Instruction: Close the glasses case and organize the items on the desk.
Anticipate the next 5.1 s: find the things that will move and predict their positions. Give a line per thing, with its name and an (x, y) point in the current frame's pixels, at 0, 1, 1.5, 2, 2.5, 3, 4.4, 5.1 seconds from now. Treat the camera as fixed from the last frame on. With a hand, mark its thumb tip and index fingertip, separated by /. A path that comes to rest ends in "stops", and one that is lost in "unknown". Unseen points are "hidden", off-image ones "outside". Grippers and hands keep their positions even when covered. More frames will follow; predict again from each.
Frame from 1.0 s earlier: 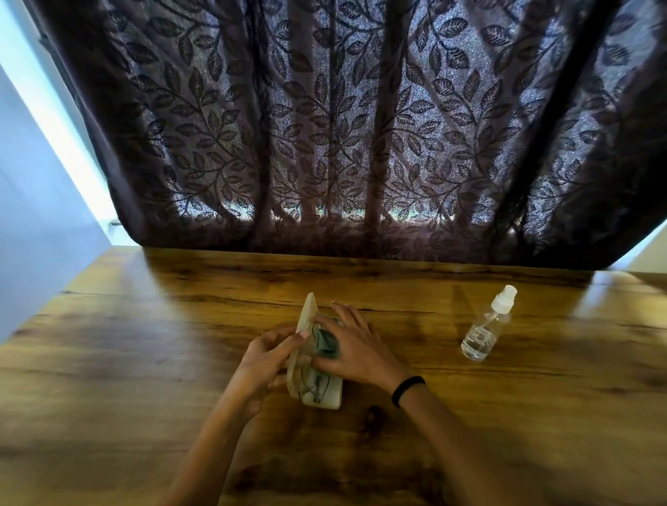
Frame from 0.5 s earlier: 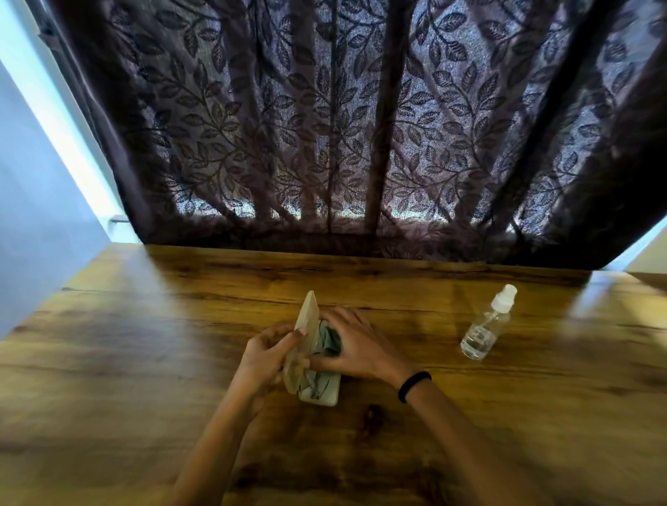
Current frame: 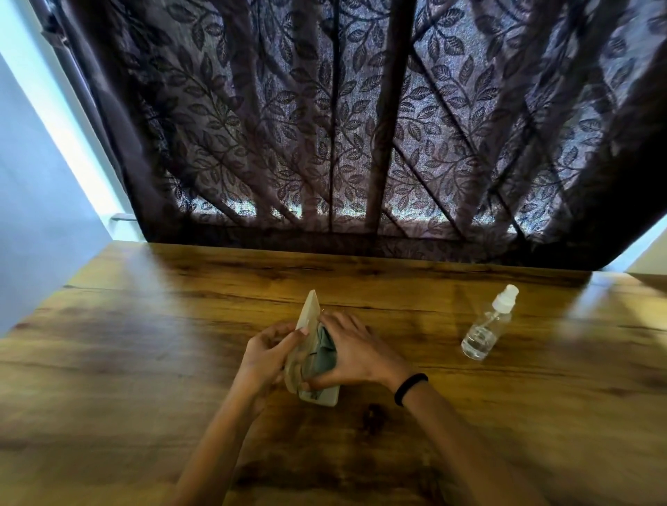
translucent white glasses case: (312, 358) (312, 358) (311, 358) (311, 357) (312, 357) (315, 357) (324, 352) (330, 351)
left hand: (304, 328)/(302, 325) (307, 330)/(300, 323) (306, 330)/(301, 323) (307, 328)/(298, 320) (309, 329)/(300, 321) (314, 334)/(304, 321) (338, 338)/(313, 313) (352, 353)/(325, 318)
right hand: (304, 387)/(316, 313) (305, 392)/(311, 316) (303, 391)/(306, 320) (301, 392)/(310, 323) (305, 387)/(313, 324) (310, 368)/(324, 295) (324, 352)/(342, 306) (340, 334)/(348, 309)

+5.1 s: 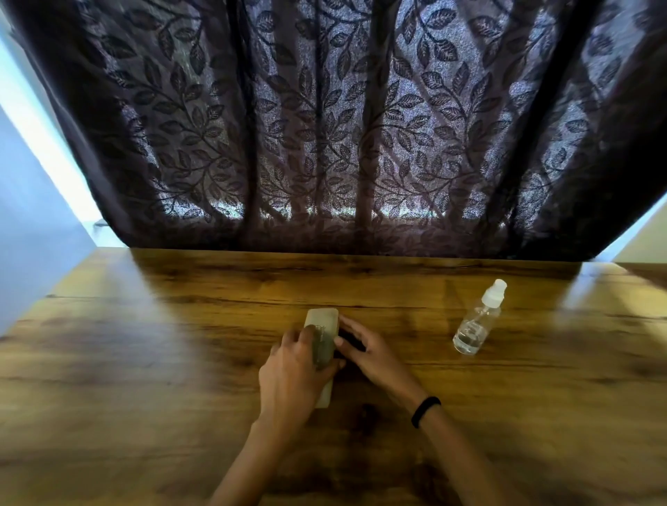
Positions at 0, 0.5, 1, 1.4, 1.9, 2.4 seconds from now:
clear spray bottle with white cap: (478, 320) (478, 320) (478, 320) (477, 322) (400, 288) (355, 290)
left hand: (344, 354)/(316, 319) (339, 351)/(314, 319) (407, 322)/(386, 292) (494, 297)/(483, 287) (401, 268)/(414, 271) (347, 265)/(359, 274)
right hand: (331, 335)/(339, 309) (327, 337)/(338, 308) (418, 302)/(419, 284) (496, 317)/(505, 304) (408, 288)/(413, 265) (366, 278)/(359, 266)

